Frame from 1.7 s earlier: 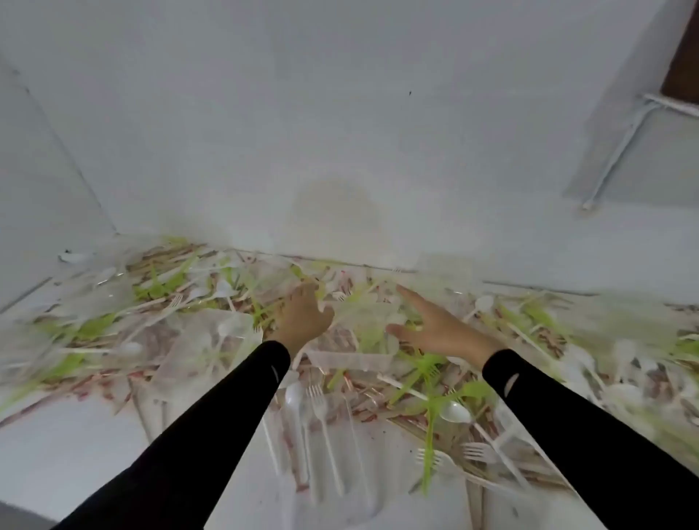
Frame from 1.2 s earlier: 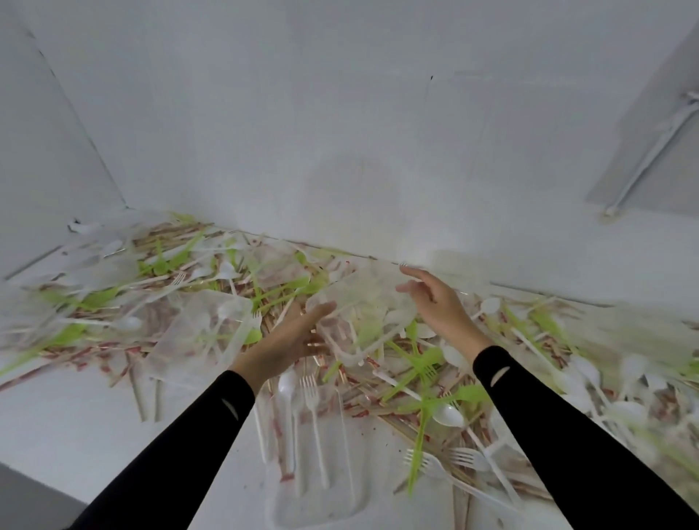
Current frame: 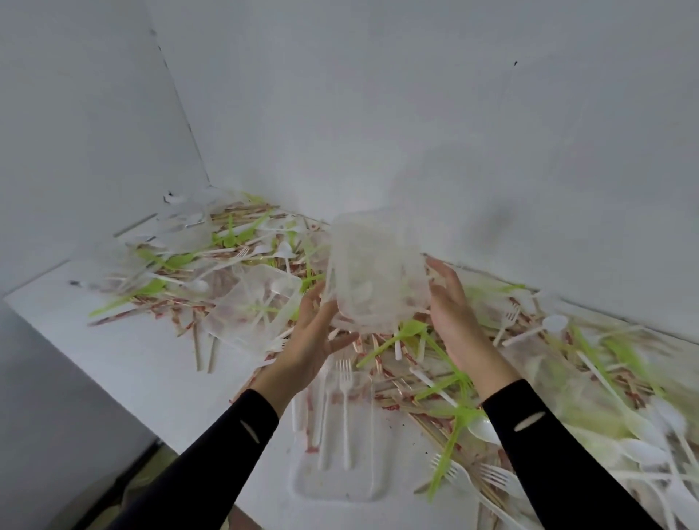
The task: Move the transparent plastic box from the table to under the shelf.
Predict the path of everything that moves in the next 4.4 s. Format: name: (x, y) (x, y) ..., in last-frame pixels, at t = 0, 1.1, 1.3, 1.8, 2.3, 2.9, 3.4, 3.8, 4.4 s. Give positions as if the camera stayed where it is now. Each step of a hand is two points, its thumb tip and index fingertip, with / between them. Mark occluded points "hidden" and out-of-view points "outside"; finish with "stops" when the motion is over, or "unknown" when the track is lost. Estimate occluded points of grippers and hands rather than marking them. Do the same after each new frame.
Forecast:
stack of clear plastic boxes: (377, 271) (193, 226) (183, 222) (197, 215) (213, 216) (223, 202) (241, 230) (300, 275) (446, 385)
clear plastic box: (109, 266) (109, 266) (109, 266) (111, 230) hidden hidden hidden hidden hidden
clear plastic box: (183, 226) (183, 226) (183, 226) (183, 226) (183, 226) (180, 190) hidden hidden hidden
clear plastic box: (253, 308) (253, 308) (253, 308) (253, 308) (253, 308) (253, 308) (253, 308) (266, 299) hidden
left hand: (345, 297)/(331, 284) (134, 237)/(136, 235) (104, 249)/(69, 243) (92, 223)/(67, 217) (156, 205)/(170, 206) (176, 217)/(164, 222) (201, 238)/(204, 240) (242, 292)/(236, 295) (404, 339)/(400, 315)
right hand: (424, 274)/(412, 264) (221, 248)/(230, 228) (207, 239)/(212, 233) (214, 226)/(223, 223) (233, 239)/(236, 231) (232, 221)/(235, 222) (273, 250)/(288, 239) (314, 286)/(308, 279) (478, 388)/(472, 375)

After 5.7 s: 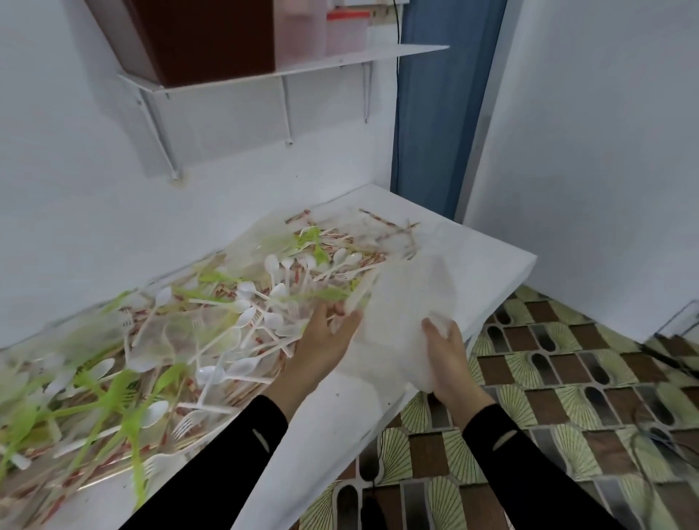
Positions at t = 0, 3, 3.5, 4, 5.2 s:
stack of clear plastic boxes: (406, 319) (486, 196) (424, 177) (382, 164) (369, 176)
left hand: (358, 308)/(344, 316) (448, 189)/(443, 199) (398, 168)/(403, 185) (374, 217)/(365, 211) (307, 184)/(311, 185)

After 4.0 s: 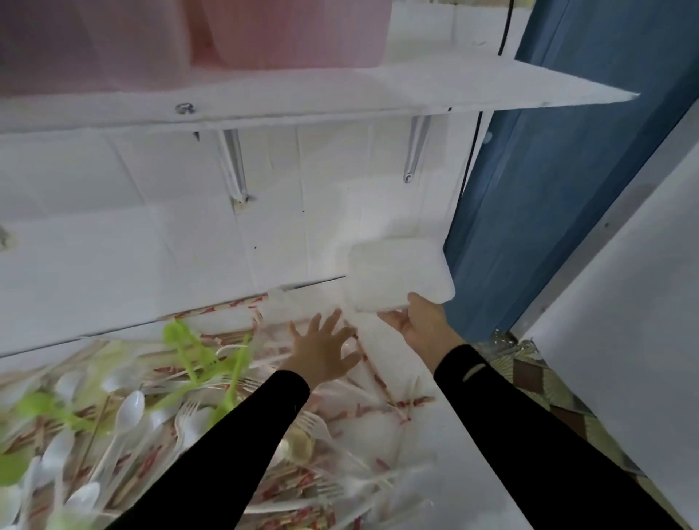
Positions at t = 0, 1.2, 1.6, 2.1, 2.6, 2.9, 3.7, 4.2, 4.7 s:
stack of clear plastic boxes: (399, 273) (367, 288) (367, 288) (367, 288) (367, 288) (367, 288) hidden hidden hidden
stack of clear plastic lids: hidden (234, 330) (185, 490) outside outside outside outside outside outside
clear plastic lid: hidden (331, 410) (306, 405) hidden hidden hidden hidden hidden hidden
left hand: (358, 353)/(354, 329) (198, 314)/(216, 310) (145, 482)/(143, 452) outside outside outside outside unknown
right hand: (400, 301)/(397, 289) (365, 393)/(358, 384) (342, 376)/(332, 366) outside outside outside outside outside outside

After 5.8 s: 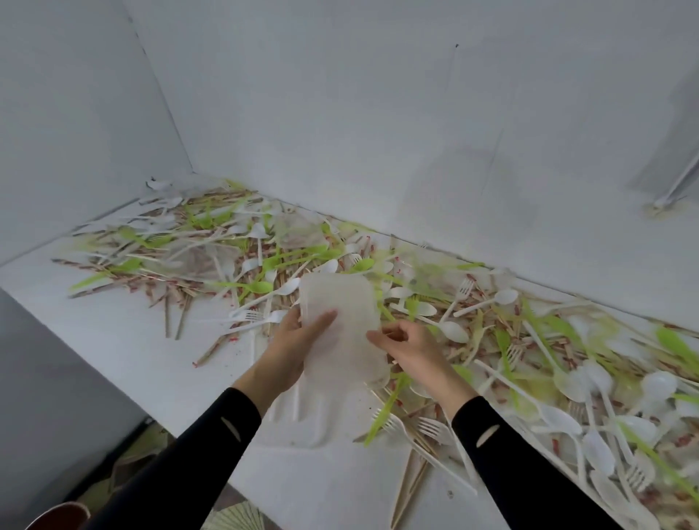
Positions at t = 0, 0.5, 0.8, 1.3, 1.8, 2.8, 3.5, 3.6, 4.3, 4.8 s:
stack of clear plastic lids: (343, 328) (253, 311) (251, 309) (300, 299) (307, 285) (220, 262) (114, 256) (107, 256) (154, 224) (165, 233)
clear plastic lid: (293, 404) (283, 407) (322, 304) hidden hidden hidden hidden hidden hidden hidden
left hand: (330, 306)/(328, 303) (220, 287)/(239, 296) (217, 275)/(238, 289) (294, 268)/(306, 282) (292, 263)/(301, 276) (215, 251)/(226, 251) (106, 245)/(116, 241) (93, 238)/(106, 238) (134, 199)/(164, 229) (144, 218)/(152, 221)
right hand: (371, 326)/(378, 336) (309, 371)/(319, 363) (361, 299)/(361, 307) (341, 321)/(322, 310) (431, 300)/(426, 281) (237, 264)/(240, 246) (205, 248)/(212, 231) (217, 252)/(223, 237) (131, 247)/(139, 236) (270, 236)/(279, 235)

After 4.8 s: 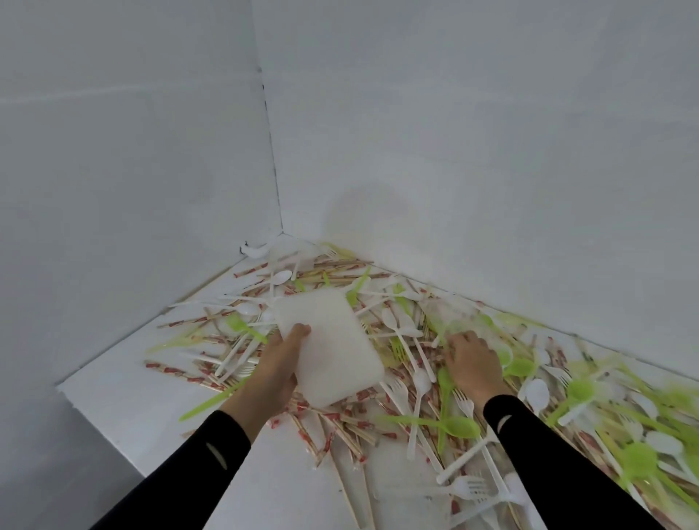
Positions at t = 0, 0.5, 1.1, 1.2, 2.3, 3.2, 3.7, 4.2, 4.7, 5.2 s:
stack of clear plastic lids: (329, 345) (358, 318) (334, 295) (339, 299) (437, 325) outside hidden hidden hidden hidden
clear plastic lid: (459, 322) (366, 304) hidden hidden hidden hidden hidden hidden hidden hidden
clear plastic lid: (293, 255) (293, 255) (293, 255) (293, 255) (387, 243) hidden hidden hidden hidden hidden
left hand: (307, 327)/(306, 325) (338, 291)/(342, 313) (334, 286)/(324, 284) (335, 285)/(331, 280) (375, 269)/(375, 272) outside unknown
right hand: (447, 343)/(450, 338) (375, 337)/(378, 337) (340, 316)/(341, 312) (361, 299)/(368, 283) (458, 310)/(444, 313) outside unknown

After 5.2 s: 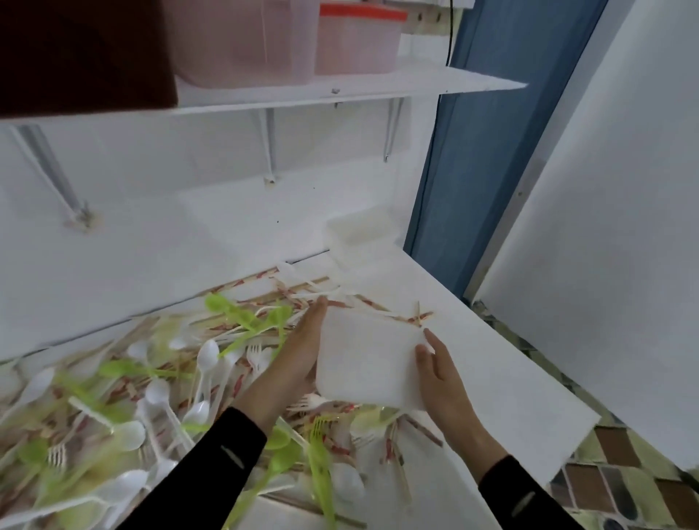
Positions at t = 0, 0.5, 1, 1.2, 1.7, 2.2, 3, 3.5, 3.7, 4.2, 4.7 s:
stack of clear plastic lids: (371, 358) (423, 289) (419, 249) (415, 263) (419, 258) (432, 259) (423, 273) (411, 260) (413, 255) (411, 267) (414, 271)
left hand: (321, 296)/(344, 309) (400, 250)/(397, 268) (403, 259)/(375, 243) (398, 291)/(371, 257) (393, 272)/(380, 247) (407, 264)/(384, 252) (394, 258)/(384, 257) (388, 258)/(379, 266) (387, 264)/(368, 255) (386, 284)/(370, 267) (388, 287)/(376, 275)
right hand: (424, 344)/(426, 327) (447, 260)/(444, 250) (445, 245)/(446, 225) (440, 264)/(441, 240) (447, 248)/(446, 234) (469, 236)/(456, 228) (450, 251)/(446, 260) (444, 250)/(432, 231) (442, 250)/(436, 229) (445, 272)/(433, 257) (444, 273)/(437, 261)

